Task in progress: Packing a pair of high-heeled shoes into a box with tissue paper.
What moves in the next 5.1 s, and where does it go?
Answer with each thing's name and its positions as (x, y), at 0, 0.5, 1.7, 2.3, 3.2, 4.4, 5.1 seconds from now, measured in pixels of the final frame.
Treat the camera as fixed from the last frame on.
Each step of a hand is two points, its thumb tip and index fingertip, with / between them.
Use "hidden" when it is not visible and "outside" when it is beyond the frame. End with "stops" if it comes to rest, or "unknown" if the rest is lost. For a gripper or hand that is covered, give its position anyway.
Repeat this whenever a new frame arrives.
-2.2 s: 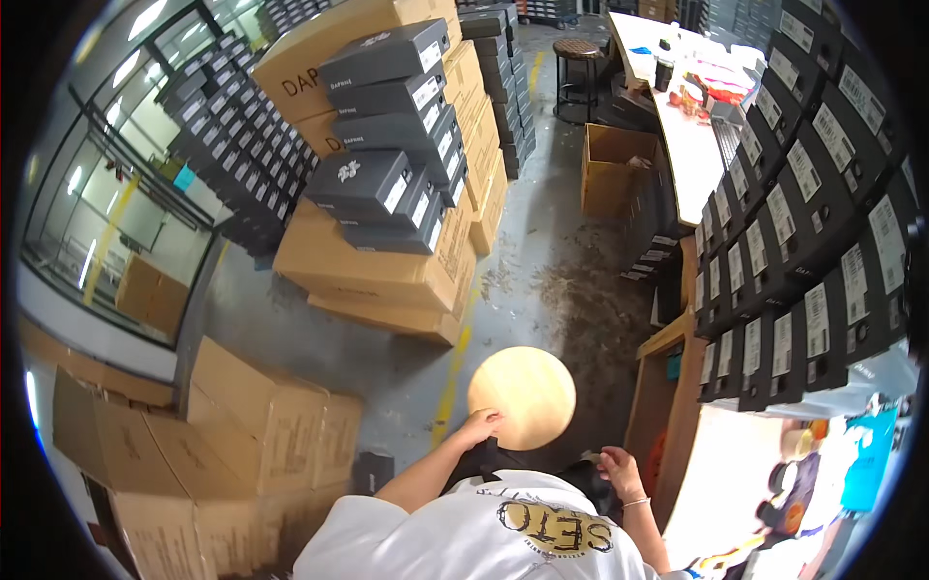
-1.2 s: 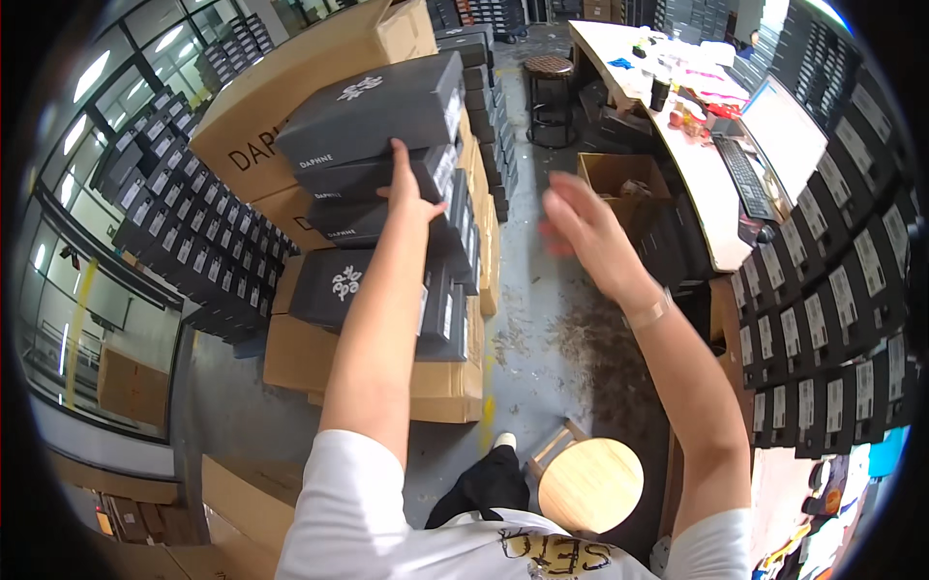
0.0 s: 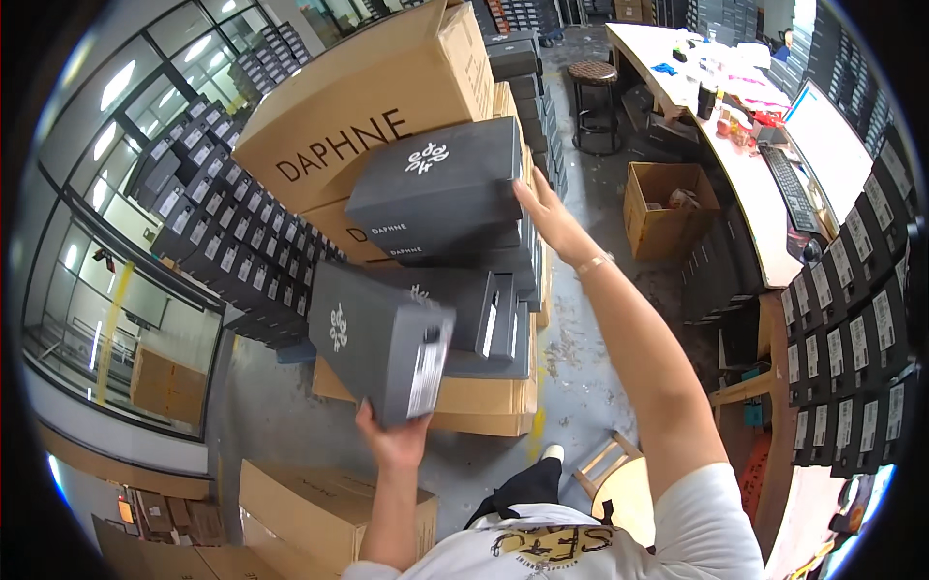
dark grey shoebox with white logo: (380, 341) (489, 346) (642, 514) (640, 513) (640, 513) (645, 516) (634, 518)
dark grey shoebox lid with white logo: (351, 333) (509, 343) outside outside outside (650, 516) (637, 516)
white ribbed packing sheet: hidden hidden (640, 514) (660, 549) (656, 553) hidden hidden
left hand: (363, 402)/(386, 376) (494, 455)/(467, 398) (641, 515)/(663, 482) (671, 575)/(674, 574) (625, 536)/(631, 514) (627, 495)/(619, 494) (609, 515)/(606, 494)
right hand: (516, 186)/(532, 174) (574, 444)/(574, 369) outside outside outside (643, 540)/(645, 535) (632, 542)/(627, 543)

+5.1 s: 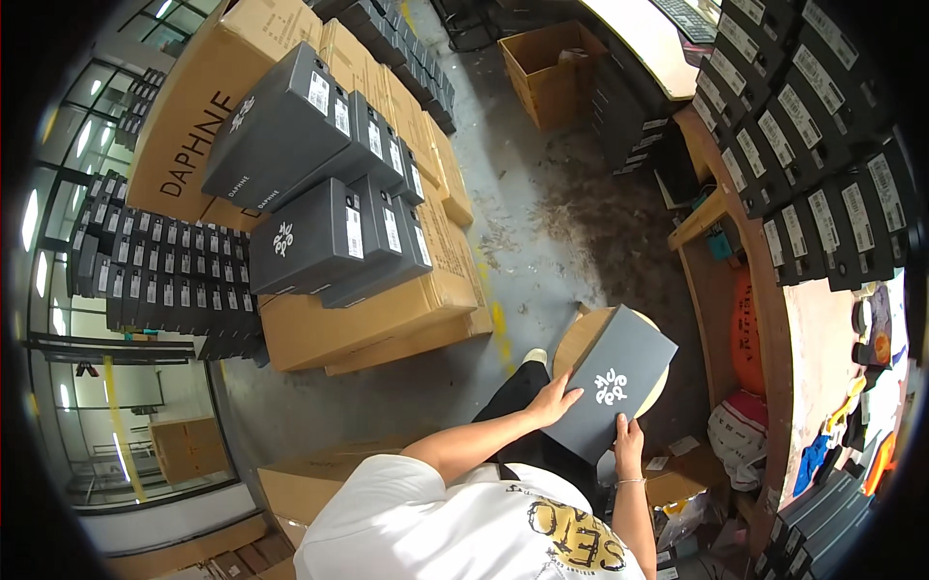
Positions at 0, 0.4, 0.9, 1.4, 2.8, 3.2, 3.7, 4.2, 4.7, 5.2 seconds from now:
dark grey shoebox with white logo: (610, 386) (604, 390) (595, 379) (247, 250) (313, 209) stops
dark grey shoebox lid with white logo: (610, 383) (604, 388) (593, 378) (226, 248) (278, 207) stops
grey shoebox with white interior: hidden hidden hidden hidden hidden hidden hidden (816, 378) (826, 395) (846, 393)
grey shoebox lid with white interior: hidden hidden hidden hidden hidden hidden hidden (810, 366) (818, 385) (838, 386)
left hand: (579, 390)/(570, 367) (572, 398)/(566, 371) (552, 404)/(549, 371) (260, 271)/(284, 267) (649, 383)/(651, 372) (740, 419)/(743, 402) (801, 392)/(806, 375) (815, 338)/(808, 353) (836, 374)/(826, 361) (850, 371)/(839, 347)
right hand: (622, 415)/(619, 417) (617, 421)/(616, 417) (627, 419)/(621, 406) (570, 389)/(567, 374) (821, 408)/(835, 389) unknown

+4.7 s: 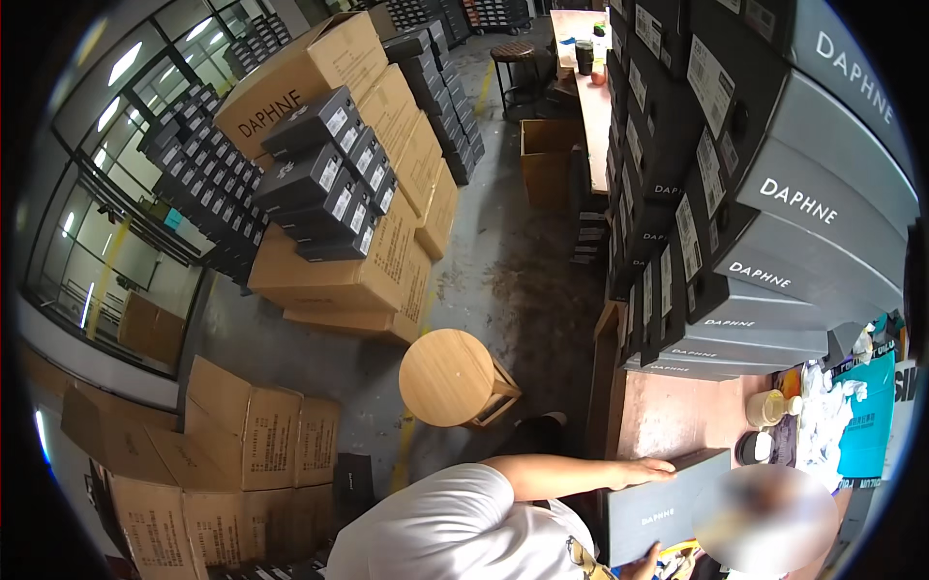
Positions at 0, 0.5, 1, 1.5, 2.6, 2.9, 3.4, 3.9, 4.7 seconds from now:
grey shoebox with white interior: (665, 510) (687, 515) (672, 499) (669, 498) (660, 501) stops
grey shoebox lid with white interior: (668, 502) (689, 508) (683, 400) (683, 422) stops
crumpled white tissue paper: hidden hidden hidden (669, 506) (674, 484) (680, 484) (678, 473) stops
left hand: (668, 483)/(671, 471) (693, 488)/(693, 461) (701, 392)/(704, 387) (649, 489)/(682, 491) (661, 480)/(685, 481) (662, 483)/(676, 480) (652, 480)/(683, 475) (647, 478)/(684, 467) (642, 475)/(677, 463)
right hand: (635, 545)/(652, 531) (685, 539)/(696, 536) (608, 530)/(622, 520) (604, 519)/(618, 520) (552, 517)/(564, 520) (517, 536)/(527, 538) (504, 539)/(515, 541) (488, 523)/(491, 521) (470, 520)/(466, 517)

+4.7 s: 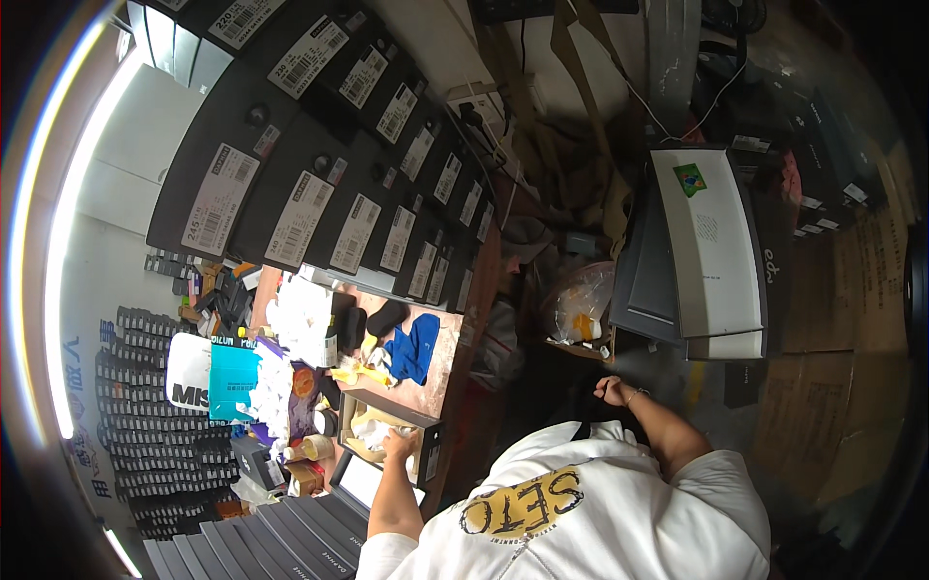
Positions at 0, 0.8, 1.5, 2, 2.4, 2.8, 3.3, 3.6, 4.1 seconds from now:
beige high-heeled shoe: (389, 416) (389, 416) (389, 416) (389, 416) (389, 416) (389, 416) (383, 418) (357, 413) (352, 476)
crumpled white tissue paper: (380, 434) (384, 435) (385, 434) (388, 431) (389, 429) (389, 427) (375, 493) stops
small crumpled white tissue paper: hidden hidden hidden hidden hidden (348, 452) (321, 454) stops
left hand: (418, 434)/(390, 430) (423, 440)/(391, 430) (426, 445)/(391, 428) (424, 443)/(398, 431) (411, 424)/(385, 417) (349, 459)/(342, 454) (355, 476)/(347, 475) (301, 442)/(307, 435) (340, 485)/(350, 459)
right hand: (592, 392)/(599, 391) (599, 394)/(603, 392) (591, 394)/(597, 393) (592, 392)/(597, 391) (531, 385)/(532, 383) (416, 405)/(413, 398) (382, 414)/(377, 407) (352, 399)/(352, 398) (354, 419)/(349, 415)

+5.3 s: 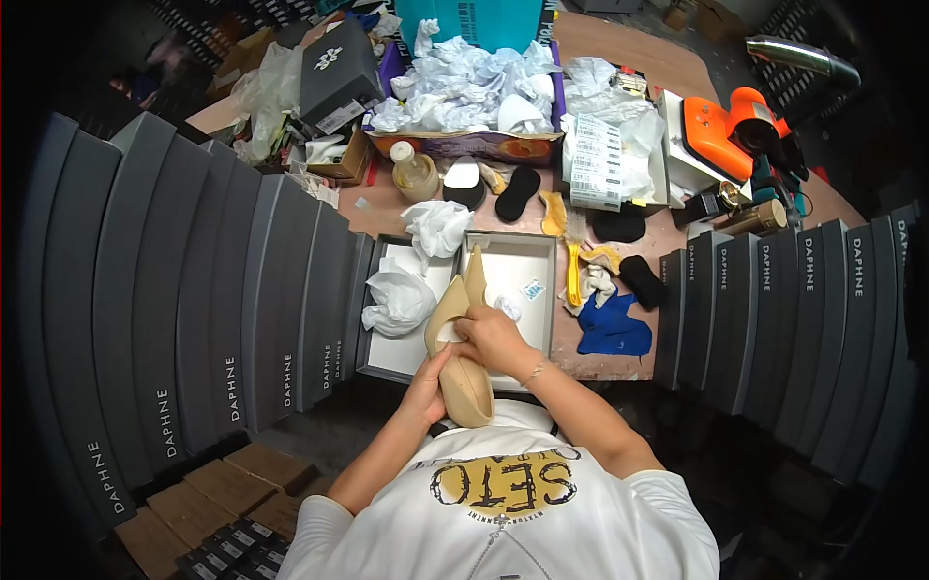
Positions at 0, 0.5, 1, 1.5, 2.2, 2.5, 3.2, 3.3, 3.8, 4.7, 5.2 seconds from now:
beige high-heeled shoe: (457, 352) (400, 290) stops
beige high-heeled shoe: (476, 278) (465, 306) (388, 357) (370, 372) (374, 347) (378, 349) (439, 329) (439, 325) (456, 302) (509, 317) (510, 316)
crumpled white tissue paper: (399, 296) (399, 296) (399, 296) (399, 296) (429, 337) (553, 260) (602, 239) (602, 239) (602, 239) (602, 239) (600, 254)
white shoe toe insert: (451, 331) (400, 278) stops
white shoe toe insert: (462, 175) (462, 175) (462, 175) (462, 175) (462, 175) (462, 175) (462, 175) (458, 177) (456, 275) (506, 304) (508, 303)
left hand: (444, 344)/(456, 337) (439, 314)/(457, 304) (359, 347)/(410, 345) (349, 368)/(394, 359) (349, 338)/(390, 334) (354, 340)/(390, 336) (402, 321)/(456, 315) (401, 319)/(454, 311) (411, 290)/(470, 284) (492, 298)/(519, 301) (494, 304)/(517, 316)
right hand: (458, 348)/(462, 332) (475, 375)/(484, 363) (452, 256)/(451, 220) (468, 236)/(479, 231) (422, 324)/(424, 317) (580, 267)/(590, 263) (487, 204)/(488, 184) (465, 198)/(465, 170) (484, 270)/(458, 253) (514, 327)/(512, 307) (626, 291)/(629, 280)

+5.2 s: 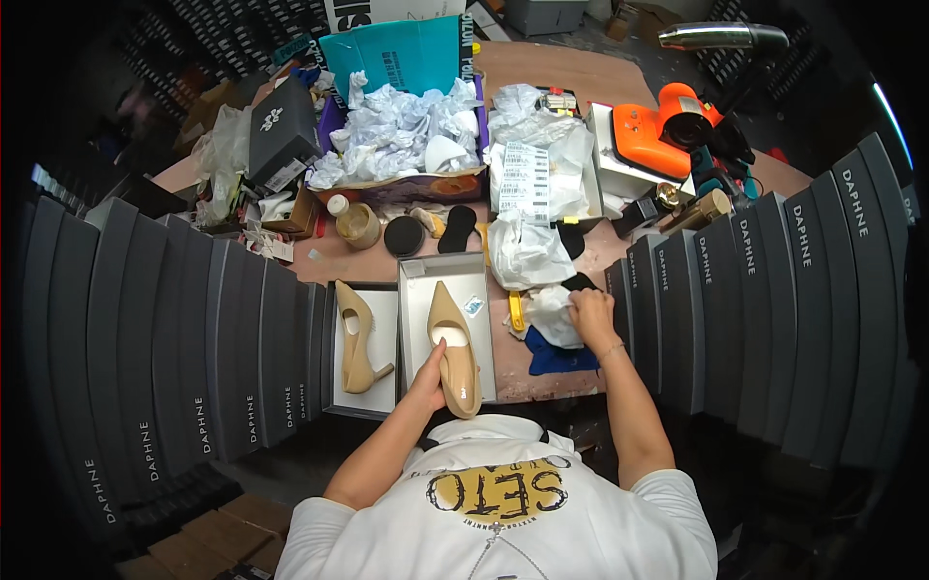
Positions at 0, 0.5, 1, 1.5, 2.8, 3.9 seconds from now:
beige high-heeled shoe: (453, 348) (380, 372) (409, 349) (432, 344) (448, 350) (436, 343)
crumpled white tissue paper: (537, 275) (521, 265) hidden hidden hidden hidden
white shoe toe insert: (450, 336) (370, 355) (407, 337) (431, 331) (443, 344) hidden
large wrinkled white tissue sheet: hidden hidden hidden (373, 168) (388, 170) (424, 310)
left hand: (437, 339)/(463, 347) (360, 369)/(399, 357) (401, 342)/(433, 346) (424, 337)/(452, 343) (444, 356)/(460, 358) (410, 307)/(417, 304)
right hand: (566, 308)/(568, 297) (517, 262)/(512, 232) (457, 370)/(456, 366) (460, 295)/(450, 285) (408, 181)/(413, 178) (440, 325)/(438, 296)

